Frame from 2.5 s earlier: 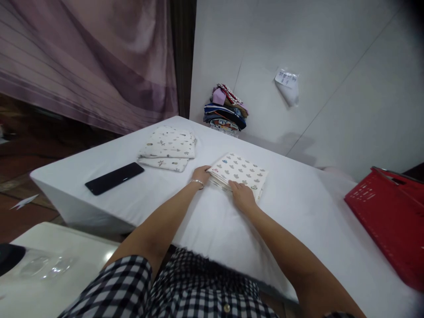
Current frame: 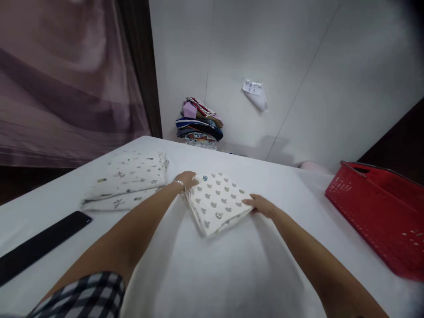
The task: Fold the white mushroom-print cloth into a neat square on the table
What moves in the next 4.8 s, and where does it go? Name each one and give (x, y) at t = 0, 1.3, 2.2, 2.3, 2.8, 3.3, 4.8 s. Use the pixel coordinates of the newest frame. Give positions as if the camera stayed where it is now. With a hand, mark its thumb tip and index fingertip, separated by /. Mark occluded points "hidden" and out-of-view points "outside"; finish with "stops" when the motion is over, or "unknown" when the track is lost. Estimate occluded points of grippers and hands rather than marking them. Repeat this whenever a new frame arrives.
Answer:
white mushroom-print cloth: (217, 201) (219, 204) (211, 193) (212, 193) (214, 195) (212, 195) (211, 199)
left hand: (198, 184)/(197, 178) (199, 194)/(190, 190) (222, 223)/(223, 206) (223, 225)/(225, 210) (222, 222)/(225, 210) (220, 221)/(225, 215) (178, 210)/(186, 200)
right hand: (242, 201)/(242, 200) (240, 200)/(242, 194) (232, 223)/(237, 210) (231, 224)/(236, 211) (229, 223)/(233, 214) (231, 223)/(234, 211) (230, 221)/(235, 209)

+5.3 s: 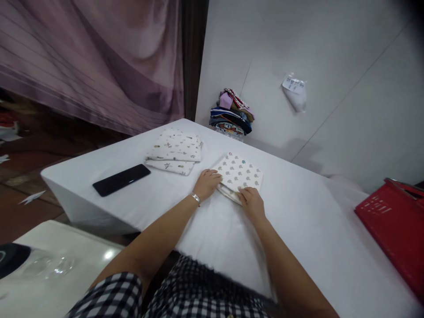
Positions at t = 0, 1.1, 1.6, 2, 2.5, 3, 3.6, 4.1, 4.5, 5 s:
white mushroom-print cloth: (238, 176) (235, 177) (234, 181) (233, 183) (235, 180) (237, 180) (257, 189) (263, 192) (264, 197) (267, 197)
left hand: (218, 182)/(224, 183) (228, 183)/(227, 175) (227, 183)/(226, 174) (227, 183)/(227, 174) (227, 183)/(227, 175) (226, 183)/(227, 175) (227, 183)/(227, 175) (247, 199)/(238, 188) (245, 203)/(238, 198) (244, 201)/(240, 210)
right hand: (239, 193)/(236, 191) (241, 179)/(237, 180) (241, 169)/(244, 164) (226, 163)/(229, 156) (244, 163)/(244, 164) unknown

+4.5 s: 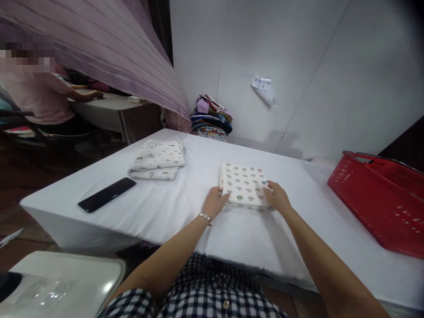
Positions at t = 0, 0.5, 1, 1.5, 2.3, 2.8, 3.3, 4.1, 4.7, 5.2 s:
left hand: (228, 194)/(222, 192) (227, 193)/(225, 201) (224, 192)/(225, 200) (224, 194)/(221, 200) (220, 196)/(221, 194) (220, 195)/(221, 195) (230, 181)/(231, 178) (236, 188)/(228, 178) (238, 188)/(230, 178) (235, 185)/(230, 178)
right hand: (263, 189)/(265, 183) (236, 196)/(234, 190) (223, 179)/(228, 183) (221, 181)/(223, 183) (216, 181)/(217, 175) (225, 172)/(227, 165) (223, 174)/(224, 167) (242, 172)/(245, 167) (266, 190)/(272, 187) (267, 192)/(270, 189)

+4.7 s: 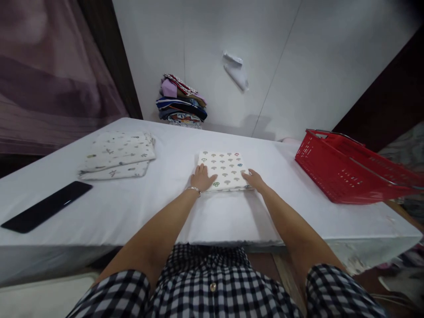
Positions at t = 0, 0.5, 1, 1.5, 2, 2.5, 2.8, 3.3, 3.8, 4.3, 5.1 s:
left hand: (216, 175)/(208, 167) (212, 173)/(207, 167) (199, 189)/(200, 182) (205, 189)/(200, 191) (202, 191)/(200, 194) (196, 181)/(198, 175) (203, 178)/(205, 173) (203, 182)/(205, 175) (203, 182)/(205, 175) (199, 173)/(201, 169) (200, 160)/(204, 156)

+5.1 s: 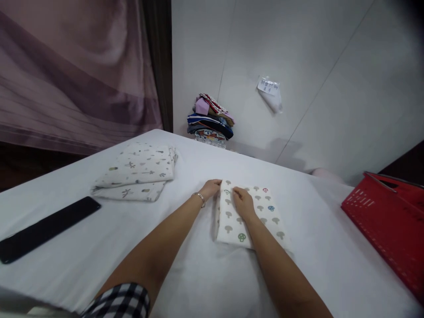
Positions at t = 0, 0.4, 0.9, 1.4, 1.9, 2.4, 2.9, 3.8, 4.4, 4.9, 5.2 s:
white mushroom-print cloth: (250, 215) (250, 214) (249, 214) (246, 214) (246, 212) (249, 211) (250, 214) (256, 213) (273, 224) (249, 246) (233, 216)
left hand: (222, 189)/(228, 184) (222, 185)/(223, 184) (222, 178)/(223, 178) (237, 194)/(233, 185) (238, 196)/(234, 185) (230, 204)/(218, 196) (229, 207)/(217, 196) (235, 237)/(250, 220) (236, 216)/(243, 198) (237, 180)/(230, 161) unknown
right hand: (235, 193)/(231, 189) (234, 194)/(229, 190) (226, 196)/(224, 188) (240, 197)/(235, 190) (260, 201)/(261, 194) (281, 220)/(283, 215) (279, 223)/(275, 217) (288, 217)/(284, 207) (318, 226)/(299, 219) (320, 227)/(322, 243) (269, 208)/(270, 213)

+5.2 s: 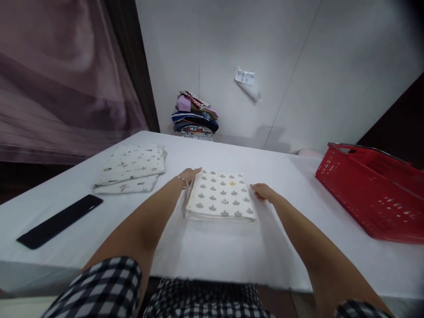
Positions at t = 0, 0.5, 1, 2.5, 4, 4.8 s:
right hand: (249, 183)/(252, 188) (234, 190)/(231, 188) (191, 198)/(196, 196) (214, 185)/(213, 186) (228, 177)/(230, 172) (195, 178)/(194, 171)

